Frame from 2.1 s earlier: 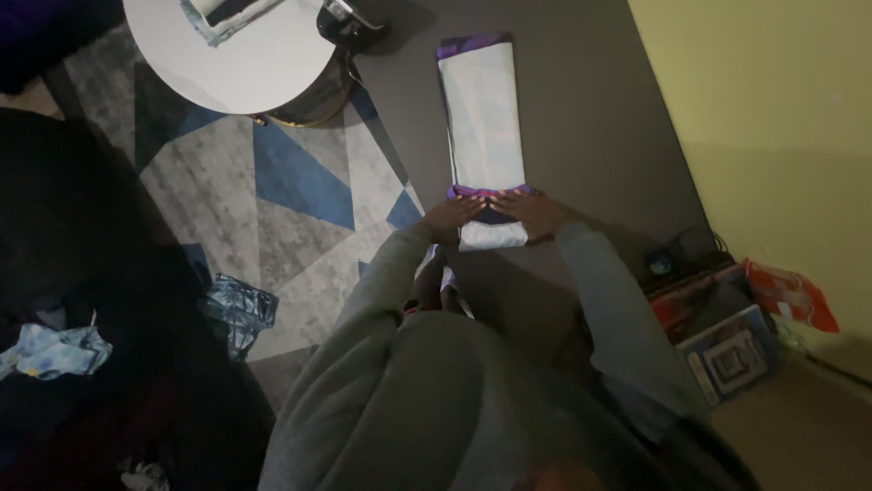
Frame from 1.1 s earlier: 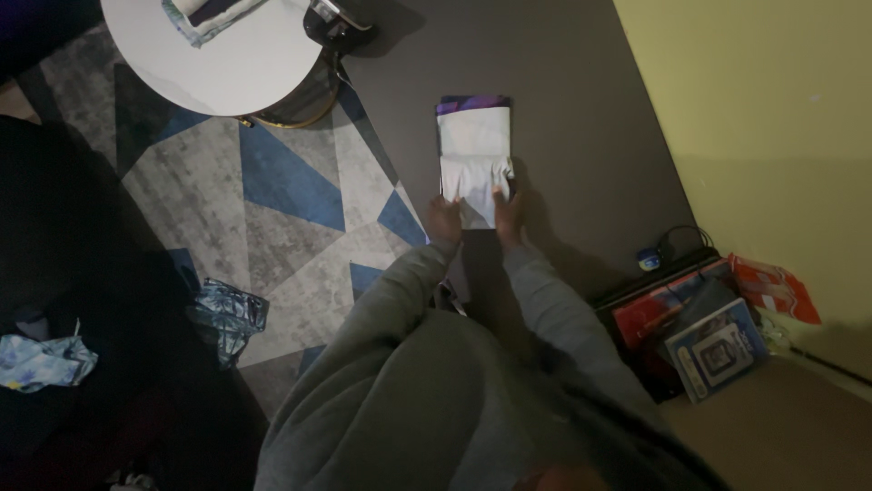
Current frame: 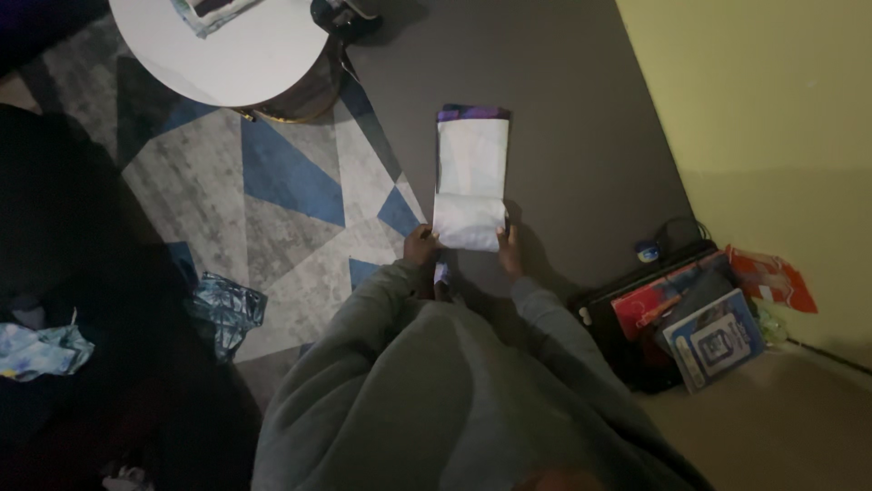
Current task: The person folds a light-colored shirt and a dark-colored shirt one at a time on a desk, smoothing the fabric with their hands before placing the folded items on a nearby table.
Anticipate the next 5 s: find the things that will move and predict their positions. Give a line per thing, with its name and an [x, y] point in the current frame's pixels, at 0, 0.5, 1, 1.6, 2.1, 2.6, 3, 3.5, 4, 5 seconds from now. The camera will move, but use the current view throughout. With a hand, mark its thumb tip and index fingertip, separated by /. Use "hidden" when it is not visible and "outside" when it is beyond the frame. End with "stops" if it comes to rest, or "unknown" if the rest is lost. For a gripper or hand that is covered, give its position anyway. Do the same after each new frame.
white and purple shirt: [471, 179] [470, 184] [468, 189] [464, 197] [466, 210] [463, 210] [467, 204] [463, 216] [468, 233] [471, 206]
left hand: [439, 226]/[438, 220] [424, 221]/[435, 205] [441, 215]/[446, 202] [416, 203]/[436, 214] [445, 214]/[434, 218] [438, 207]/[428, 218] [441, 206]/[432, 218] [418, 201]/[441, 206] [445, 217]/[435, 216] [468, 198]/[466, 196]
right hand: [496, 219]/[503, 206] [508, 230]/[506, 201] [496, 223]/[489, 208] [485, 220]/[492, 212] [481, 210]/[483, 205] [479, 204]/[486, 203] [488, 186]/[492, 175] [479, 216]/[472, 216] [475, 248]/[492, 220] [477, 215]/[474, 201]

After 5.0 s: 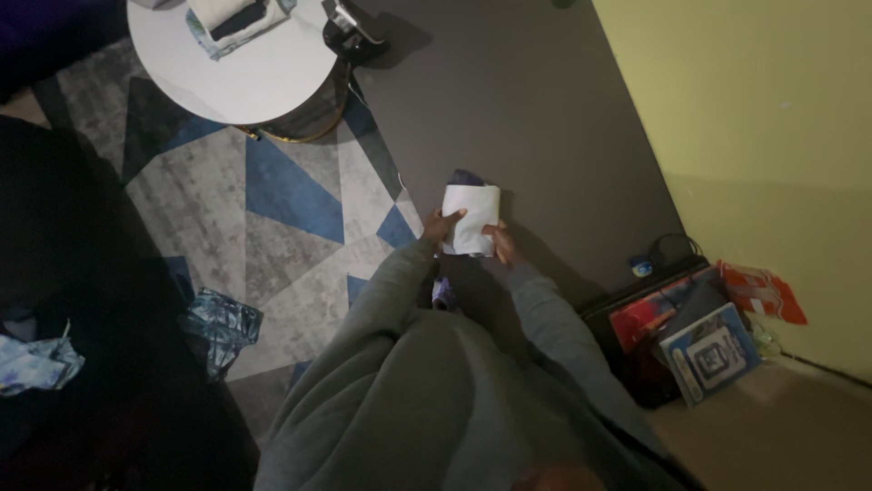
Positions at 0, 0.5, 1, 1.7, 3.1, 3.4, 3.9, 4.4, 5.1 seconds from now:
white and purple shirt: [471, 217] [465, 201] [463, 212] [461, 227] [348, 240] [302, 226] [239, 196] [193, 141] [126, 53]
left hand: [469, 209]/[467, 208] [459, 211]/[458, 187] [464, 224]/[463, 199] [461, 231]/[449, 224] [337, 252]/[340, 233] [294, 242]/[293, 220] [236, 198]/[239, 179] [186, 142]/[205, 135] [79, 42]/[113, 53]
right hand: [478, 226]/[475, 213] [462, 222]/[470, 196] [457, 250]/[460, 219] [467, 230]/[487, 216] [354, 240]/[354, 231] [313, 200]/[313, 181] [221, 172]/[234, 160] [172, 113]/[178, 99] [120, 9]/[145, 16]

